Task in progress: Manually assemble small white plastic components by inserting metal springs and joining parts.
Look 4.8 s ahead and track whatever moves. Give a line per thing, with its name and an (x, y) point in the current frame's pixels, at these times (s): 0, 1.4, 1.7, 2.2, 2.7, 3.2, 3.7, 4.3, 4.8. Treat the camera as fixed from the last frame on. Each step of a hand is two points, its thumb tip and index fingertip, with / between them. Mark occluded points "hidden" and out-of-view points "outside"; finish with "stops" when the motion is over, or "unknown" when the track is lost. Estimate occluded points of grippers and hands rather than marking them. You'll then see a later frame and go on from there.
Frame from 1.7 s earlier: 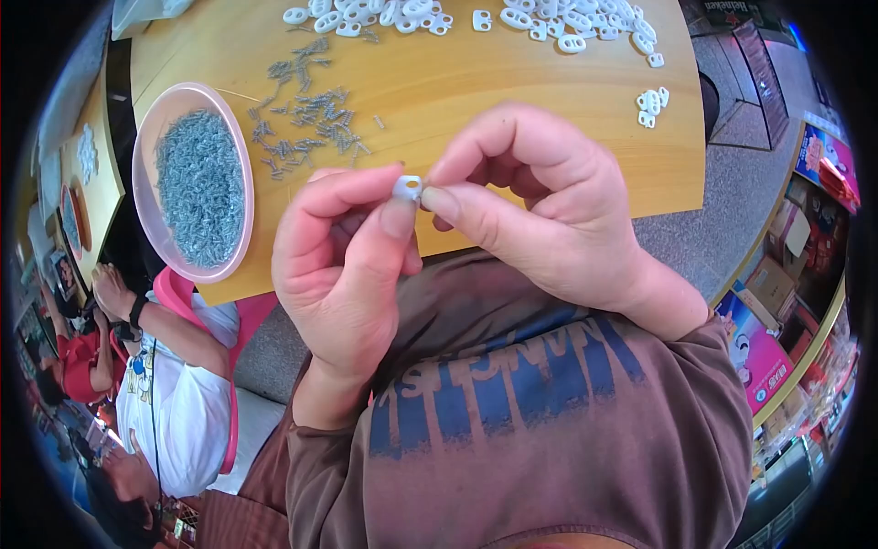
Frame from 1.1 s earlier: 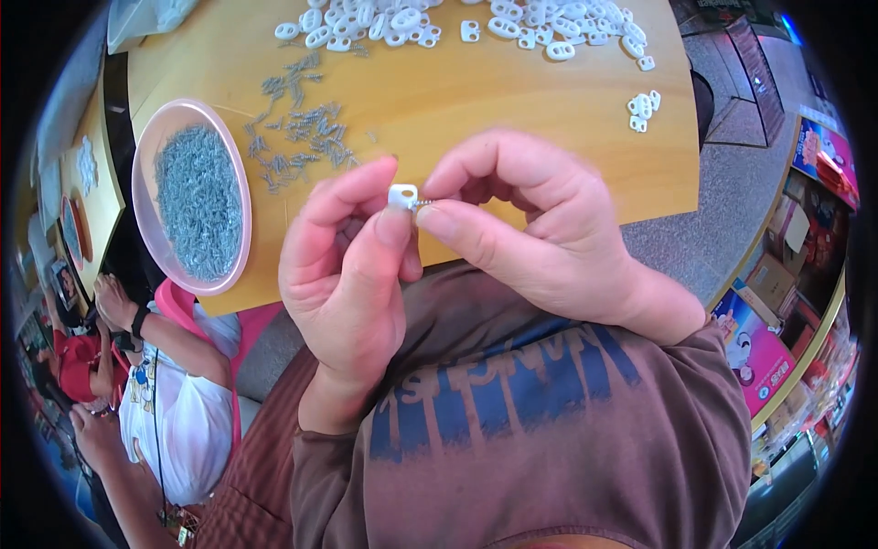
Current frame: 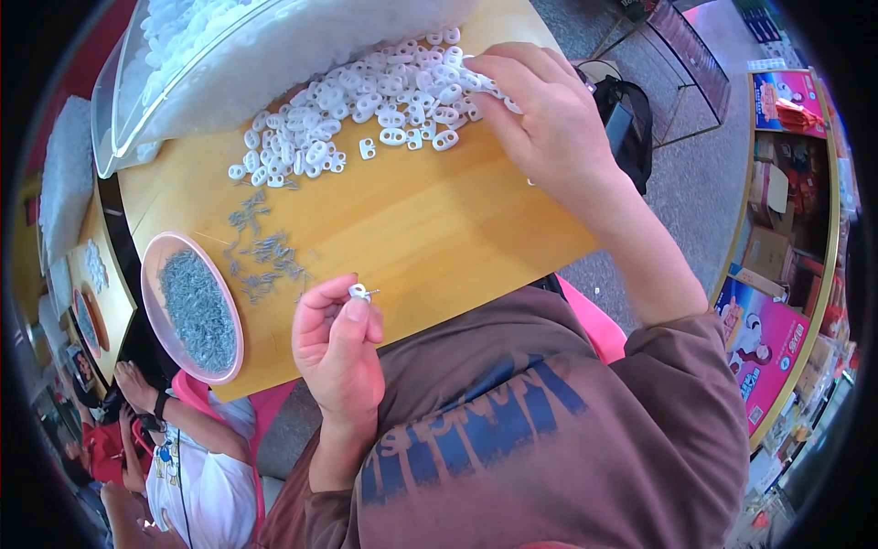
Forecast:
small white plastic cord-lock plunger: (359, 294) (353, 308) (354, 306) (354, 309) (368, 311) (370, 304) (369, 301) (373, 304) (382, 301)
small metal coil spring: (375, 291) (371, 307) (373, 306) (371, 308) (384, 309) (385, 303) (383, 299) hidden hidden
white oval two-hole cord-lock housing: hidden (437, 208) (413, 248) (399, 285) (407, 299) (404, 295) (398, 299) (391, 304) (398, 291)
left hand: (355, 302)/(347, 277) (341, 315)/(340, 285) (339, 318)/(335, 270) (338, 317)/(339, 280) (354, 316)/(351, 283) (358, 309)/(352, 280) (354, 304)/(349, 278) (362, 309)/(354, 284) (371, 320)/(363, 285)
right hand: (493, 93)/(486, 67) (458, 180)/(418, 169) (435, 238)/(392, 221) (416, 280)/(385, 274) (427, 321)/(394, 282) (420, 310)/(390, 281) unknown

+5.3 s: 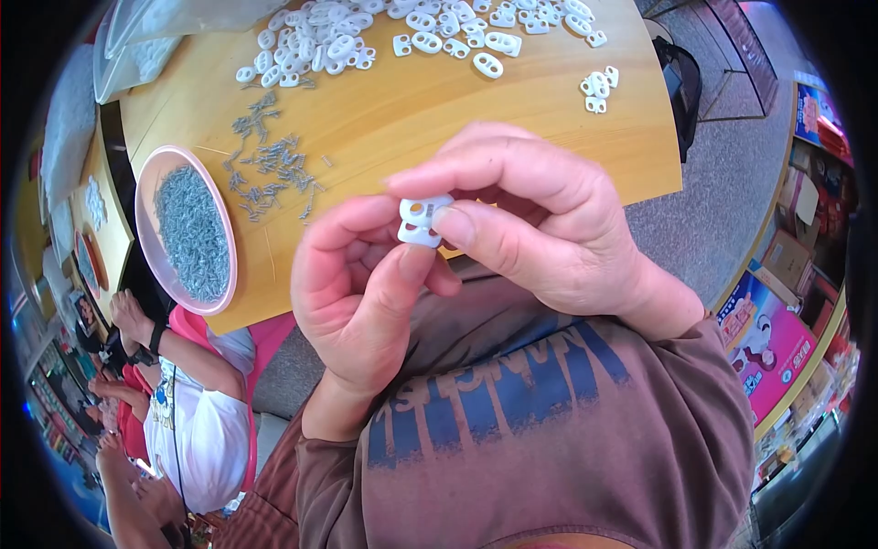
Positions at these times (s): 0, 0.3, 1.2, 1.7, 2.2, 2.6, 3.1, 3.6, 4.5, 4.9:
small white plastic cord-lock plunger: (418, 233) (417, 244) (410, 254) (419, 264) (422, 269) (414, 279) (410, 277) (415, 269) hidden hidden
white oval two-hole cord-lock housing: (425, 211) (423, 223) (412, 227) (419, 243) (422, 251) (416, 259) (411, 265) (413, 250) hidden hidden
left hand: (409, 258)/(385, 201) (413, 260)/(377, 189) (399, 281)/(379, 196) (404, 284)/(384, 221) (410, 289)/(383, 232) (399, 301)/(373, 232) (406, 294)/(379, 252) (402, 286)/(378, 234) unknown
right hand: (451, 236)/(404, 199) (454, 237)/(425, 200) (439, 273)/(411, 215) (442, 283)/(415, 232) (444, 292)/(416, 234) (437, 305)/(408, 249) (435, 292)/(409, 255) (435, 289)/(409, 237) (518, 176)/(503, 151) (495, 189)/(486, 178)

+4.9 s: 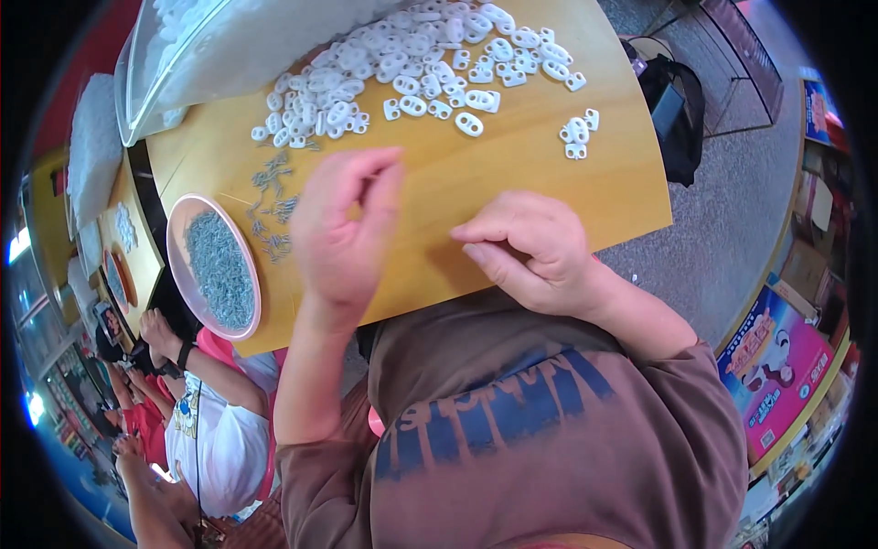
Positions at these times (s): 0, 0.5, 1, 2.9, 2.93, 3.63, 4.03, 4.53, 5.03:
small white plastic cord-lock plunger: hidden hidden hidden hidden hidden (397, 193) (376, 253) (365, 307) (373, 310)
white oval two-hole cord-lock housing: (469, 124) (469, 139) hidden (464, 157) (464, 157) (456, 160) (454, 159) hidden hidden
left hand: (382, 173)/(382, 151) (463, 150)/(466, 128) (487, 138)/(490, 110) (466, 124)/(459, 116) (466, 122)/(459, 114) (393, 198)/(391, 173) (369, 268)/(371, 234) (365, 314)/(358, 290) (370, 316)/(366, 293)
right hand: (477, 244)/(466, 236) (483, 245)/(469, 235) (483, 243)/(472, 234) (477, 243)/(469, 233) (477, 243)/(469, 233) (484, 168)/(469, 149) (477, 165)/(464, 151) (411, 216)/(381, 203) (374, 222)/(334, 206)

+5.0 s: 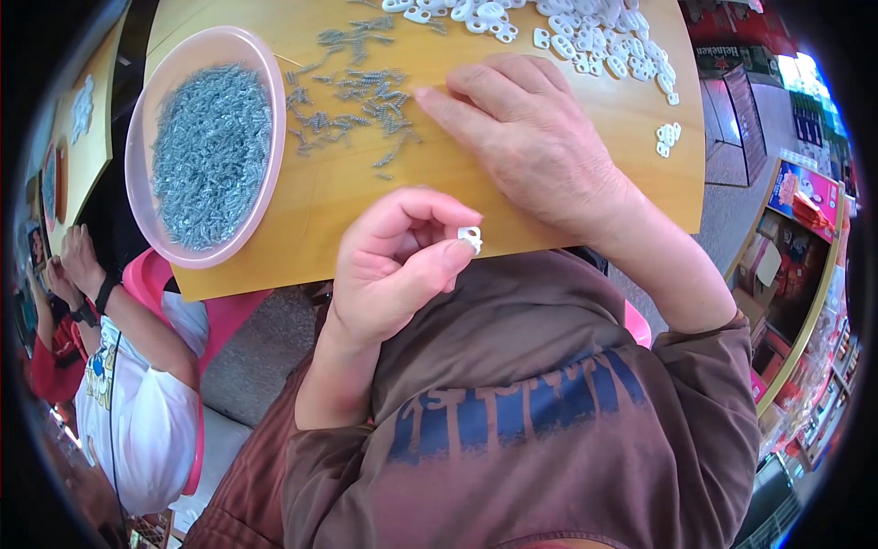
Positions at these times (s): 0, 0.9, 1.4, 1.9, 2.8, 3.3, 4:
small white plastic cord-lock plunger: (469, 239) (429, 254) (515, 237) (513, 213) (506, 199) (497, 200) (498, 205)
small metal coil spring: hidden hidden (548, 242) (543, 216) (534, 208) (519, 206) hidden
left hand: (461, 247)/(466, 213) (424, 274)/(420, 228) (504, 254)/(502, 201) (505, 227)/(507, 186) (503, 219)/(502, 184) (485, 220)/(485, 171) (486, 221)/(495, 184)
right hand: (481, 135)/(439, 97) (501, 145)/(494, 138) (577, 228)/(553, 184) (565, 204)/(548, 164) (555, 213)/(537, 174) (553, 231)/(536, 189) (533, 212)/(520, 213)

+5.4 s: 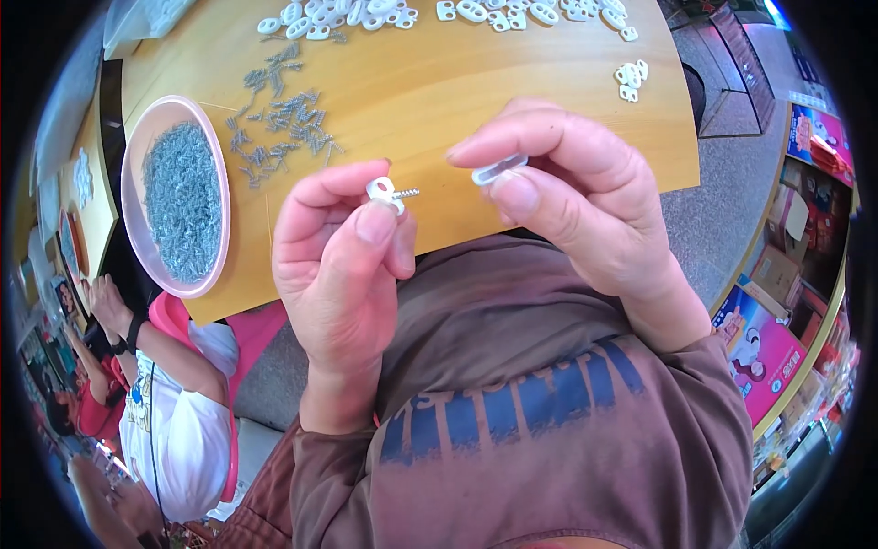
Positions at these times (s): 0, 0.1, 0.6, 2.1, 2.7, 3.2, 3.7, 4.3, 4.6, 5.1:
small white plastic cord-lock plunger: (384, 194) (397, 199) hidden (424, 206) (442, 206) (446, 216) (456, 229) (466, 245) (467, 250) (473, 254)
white oval two-hole cord-lock housing: (499, 169) (491, 192) (481, 190) (468, 197) (470, 196) (471, 203) (475, 211) (479, 222) (474, 228) (474, 229)
small metal coil spring: (407, 194) (422, 199) hidden (444, 205) hidden hidden hidden hidden hidden hidden
right hand: (503, 187)/(467, 152) (499, 208)/(455, 153) (502, 211)/(485, 178) (480, 233)/(457, 164) (481, 227)/(454, 167) (484, 231)/(459, 175) (488, 243)/(456, 182) (500, 249)/(482, 194) (488, 273)/(473, 213) (491, 285)/(470, 214)

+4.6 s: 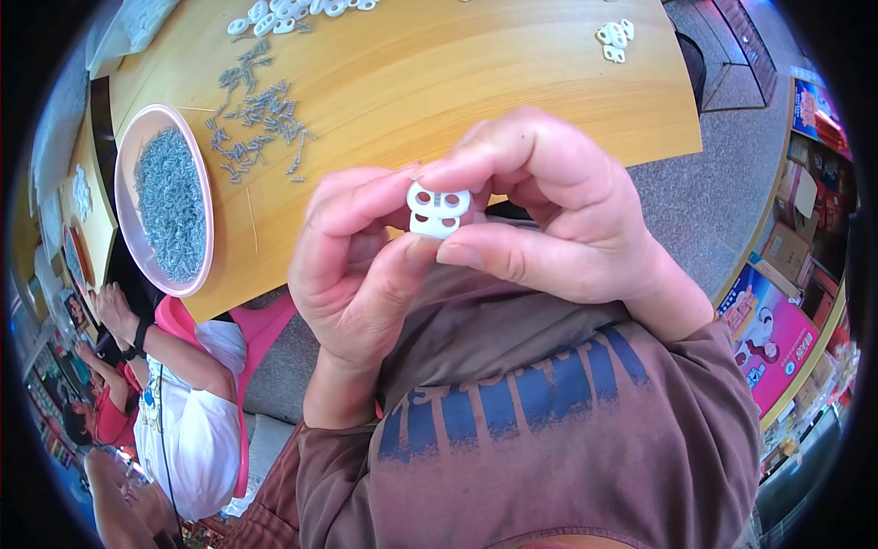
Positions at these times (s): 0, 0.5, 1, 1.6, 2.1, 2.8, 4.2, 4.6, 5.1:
small white plastic cord-lock plunger: (434, 225) (440, 229) (436, 236) (440, 245) (441, 252) (440, 207) (371, 219) (409, 188) (443, 165)
white oval two-hole cord-lock housing: (439, 200) (438, 201) (440, 213) (443, 227) (443, 238) (442, 189) (369, 197) (407, 164) (449, 152)
left hand: (432, 244)/(401, 173) (432, 253)/(401, 179) (432, 261)/(406, 194) (438, 260)/(406, 209) (438, 264)/(405, 225) (428, 223)/(408, 180) (371, 235)/(349, 171) (353, 218)/(374, 152) (446, 188)/(424, 130)
right hand: (460, 249)/(434, 184) (462, 262)/(429, 184) (457, 264)/(430, 194) (456, 254)/(432, 209) (457, 265)/(435, 223) (461, 219)/(434, 178) (416, 201)/(383, 174) (454, 157)/(417, 145) (491, 163)/(471, 127)

